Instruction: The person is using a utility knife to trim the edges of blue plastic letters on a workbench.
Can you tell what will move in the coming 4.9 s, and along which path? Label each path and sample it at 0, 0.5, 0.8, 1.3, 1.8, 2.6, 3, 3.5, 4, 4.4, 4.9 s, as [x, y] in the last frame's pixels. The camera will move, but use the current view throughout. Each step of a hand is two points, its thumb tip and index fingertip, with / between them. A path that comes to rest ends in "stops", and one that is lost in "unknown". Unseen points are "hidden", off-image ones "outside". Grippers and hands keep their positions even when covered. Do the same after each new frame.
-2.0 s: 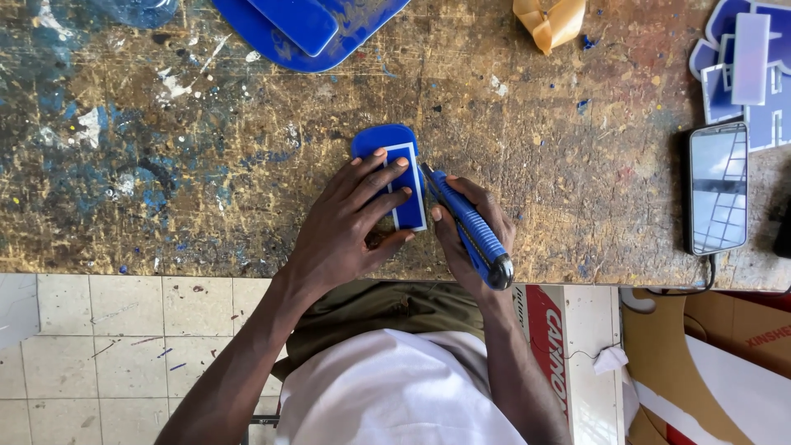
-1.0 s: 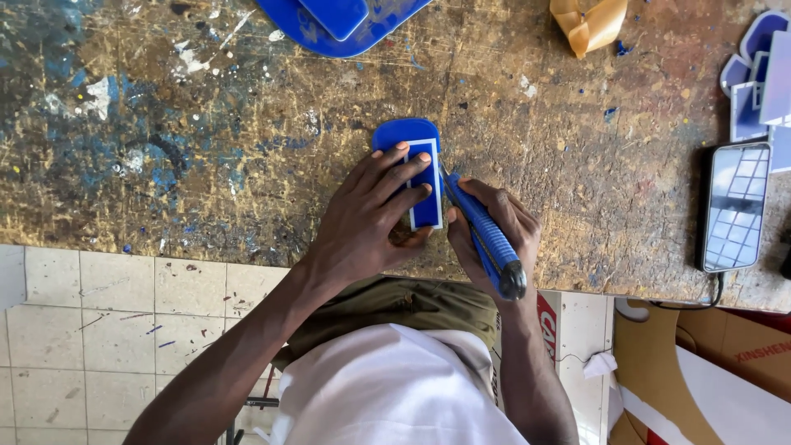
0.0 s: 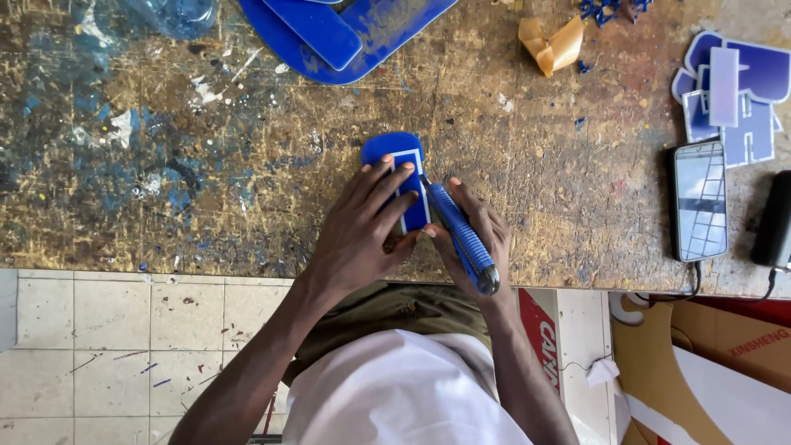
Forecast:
blue utility knife: [461, 237] [467, 236] [494, 221] [485, 237] [454, 274] [511, 265] [477, 261] [473, 263] [591, 205] [624, 232] [624, 232]
white-edged blue rectangular letter I: [409, 193] [392, 197] [432, 226] [431, 219] [411, 182] [412, 190] [422, 198] [435, 200] [539, 161] [593, 147] [595, 150]
rounded blue plastic letter S: [392, 167] [382, 174] [429, 206] [432, 201] [435, 194] [424, 183] [425, 187] [425, 187] [532, 142] [592, 135] [594, 136]
left hand: [418, 234]/[417, 197] [379, 244]/[385, 215] [391, 256]/[429, 240] [412, 255]/[424, 227] [410, 205]/[407, 182] [392, 219]/[418, 190] [431, 228]/[438, 191] [445, 233]/[439, 182] [537, 193]/[548, 141] [595, 171]/[609, 128] [599, 173]/[609, 131]
right hand: [428, 223]/[457, 179] [431, 233]/[457, 187] [475, 216]/[487, 179] [469, 229]/[472, 193] [444, 266]/[446, 239] [485, 243]/[502, 215] [452, 245]/[482, 215] [455, 250]/[484, 219] [612, 201]/[634, 161] [675, 168]/[751, 141] [651, 180]/[722, 141]

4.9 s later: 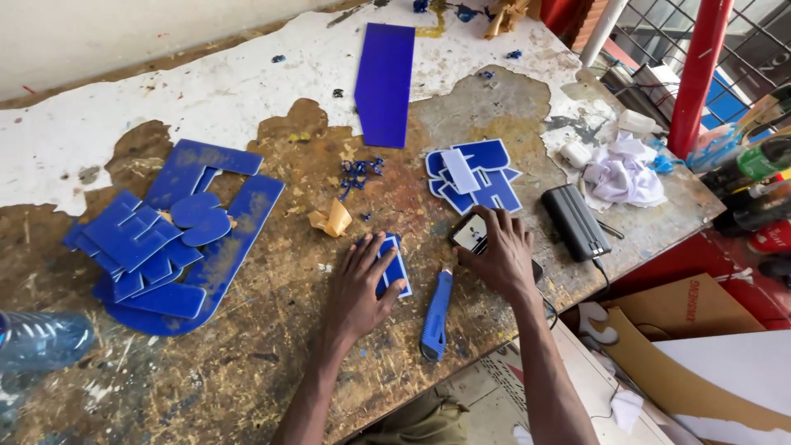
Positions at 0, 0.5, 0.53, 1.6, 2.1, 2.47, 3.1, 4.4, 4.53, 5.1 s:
blue utility knife: [436, 314] [436, 314] [436, 314] [413, 301] [363, 373] [359, 367] [358, 370] [375, 368] stops
white-edged blue rectangular letter I: [392, 267] [390, 270] [390, 270] [289, 356] [293, 355] [300, 355] [302, 350] stops
rounded blue plastic letter S: [384, 260] [382, 264] [382, 265] [284, 349] [287, 349] [290, 351] stops
left hand: [403, 280]/[395, 249] [401, 284]/[393, 252] [402, 283]/[393, 252] [305, 379]/[288, 338] [312, 382]/[295, 341] [319, 381]/[303, 341] [324, 377]/[308, 335] [328, 376]/[306, 332] stops
right hand: [454, 256]/[475, 210] [452, 255]/[479, 205] [451, 255]/[479, 204] [415, 314]/[409, 275] [327, 367]/[346, 350] [328, 364]/[343, 332] [332, 366]/[343, 336] [342, 359]/[358, 344] stops

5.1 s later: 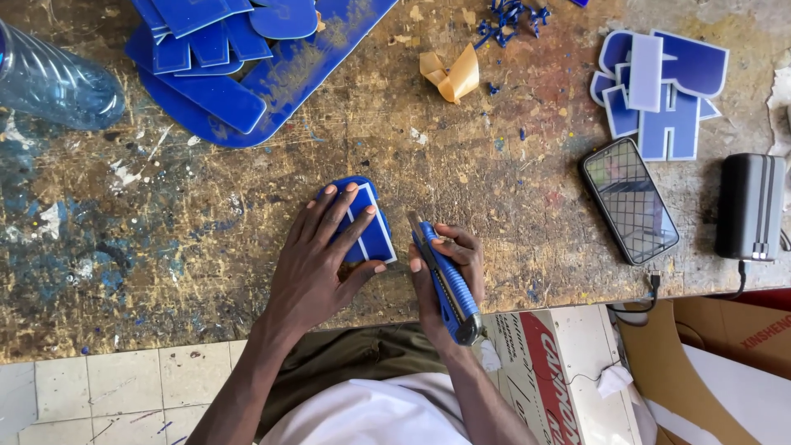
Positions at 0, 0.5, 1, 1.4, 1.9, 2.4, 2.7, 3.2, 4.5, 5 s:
blue utility knife: [445, 279] [433, 261] [427, 261] [424, 261] [424, 259] [416, 265] [433, 291] [468, 262] [438, 251] [437, 265]
white-edged blue rectangular letter I: [371, 225] [373, 225] [373, 226] [373, 226] [375, 226] [374, 226] [373, 226] [363, 229] [263, 223] [263, 223]
rounded blue plastic letter S: [356, 219] [357, 218] [353, 219] [353, 218] [353, 218] [353, 217] [352, 217] [350, 220] [342, 205] [343, 218]
left hand: [387, 266]/[376, 208] [387, 266]/[370, 205] [386, 264]/[372, 204] [388, 264]/[371, 205] [386, 263]/[371, 206] [386, 261]/[372, 205] [385, 261]/[369, 204] [377, 269]/[358, 216] [348, 246]/[361, 223] [354, 257]/[369, 235]
right hand: [416, 258]/[436, 248] [410, 247]/[417, 229] [403, 247]/[408, 229] [401, 248]/[406, 231] [400, 247]/[408, 227] [392, 252]/[399, 235] [406, 276]/[410, 259] [436, 275]/[469, 231] [447, 265]/[451, 219] [436, 274]/[448, 232]

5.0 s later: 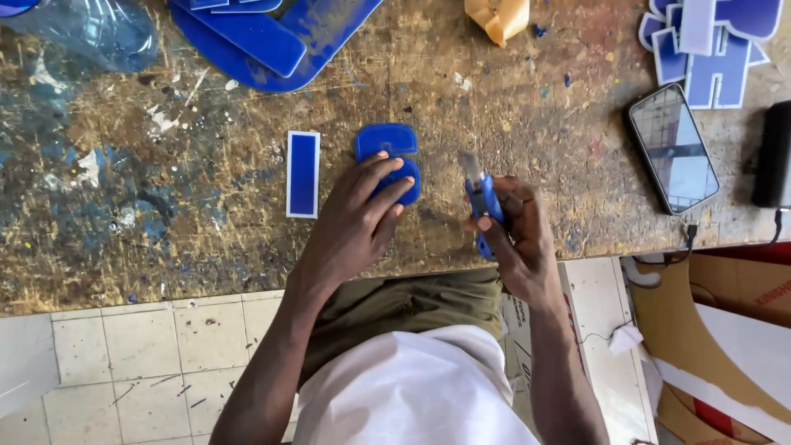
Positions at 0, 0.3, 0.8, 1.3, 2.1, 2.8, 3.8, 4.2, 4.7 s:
blue utility knife: [483, 210] [467, 209] [472, 219] [471, 218] [469, 218] [472, 209] [474, 213] [472, 210] [472, 205]
right hand: [482, 219]/[495, 177] [471, 231]/[448, 202] [462, 238]/[441, 210] [463, 239]/[441, 209] [460, 235]/[437, 203] [462, 228]/[442, 200] [462, 232]/[441, 203] [458, 228]/[441, 200] [463, 224]/[440, 195]

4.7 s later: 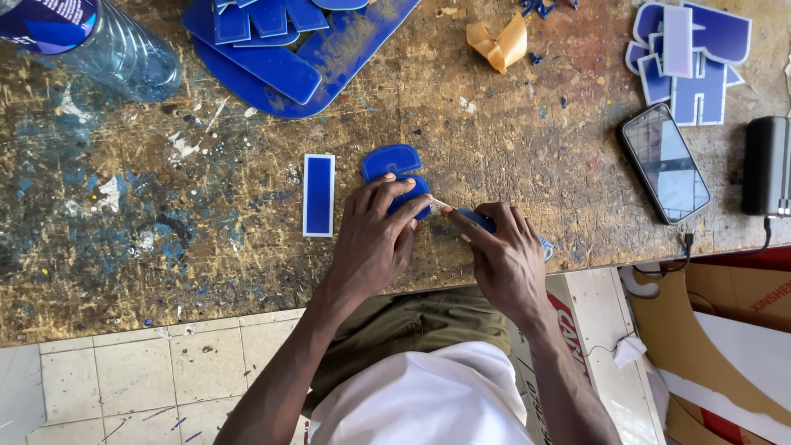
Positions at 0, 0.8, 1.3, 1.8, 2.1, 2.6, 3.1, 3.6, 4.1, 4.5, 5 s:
blue utility knife: [482, 222] [480, 213] [491, 213] [532, 194] [533, 191] [527, 200] [485, 216] [482, 213] stops
left hand: [412, 220]/[431, 201] [407, 220]/[422, 182] [446, 204]/[450, 167] [494, 102]/[495, 103] [476, 118]/[531, 86] [439, 215]/[413, 177] [403, 226]/[393, 213] [400, 220]/[405, 200] [403, 218]/[405, 198] [402, 215]/[408, 199] [403, 215]/[411, 201]
right hand: [474, 241]/[451, 214] [477, 225]/[449, 205] [484, 227]/[456, 210] [520, 206]/[505, 177] [518, 204]/[506, 178] [515, 216]/[501, 191] [466, 230]/[448, 218] [461, 223]/[433, 214] [463, 228]/[431, 213] [461, 228]/[429, 209] [462, 226]/[430, 206]

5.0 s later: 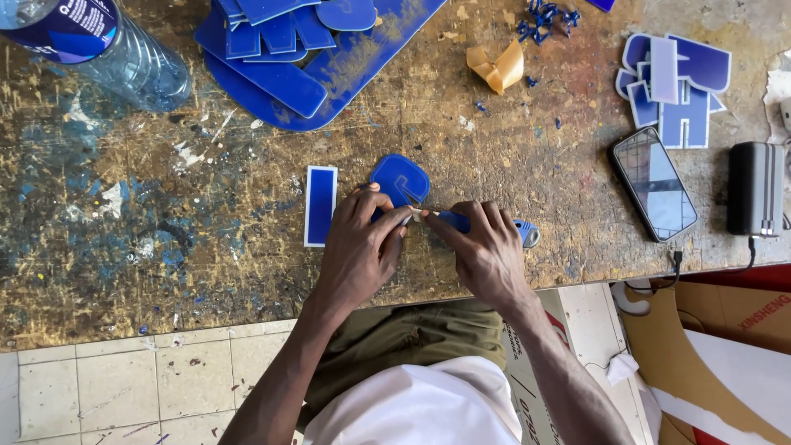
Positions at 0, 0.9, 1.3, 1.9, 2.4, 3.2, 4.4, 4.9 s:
left hand: [401, 226]/[409, 213] [400, 226]/[410, 210] [400, 225]/[405, 205] [401, 225]/[406, 210] [400, 224]/[407, 213] [401, 226]/[413, 202] [405, 199]/[404, 191] [394, 203]/[407, 187]
right hand: [458, 239]/[427, 218] [455, 226]/[429, 219] [459, 224]/[434, 212] [459, 231]/[437, 217] [450, 231]/[428, 218] [449, 221]/[433, 209] [458, 218]/[441, 204] [463, 225]/[444, 217]

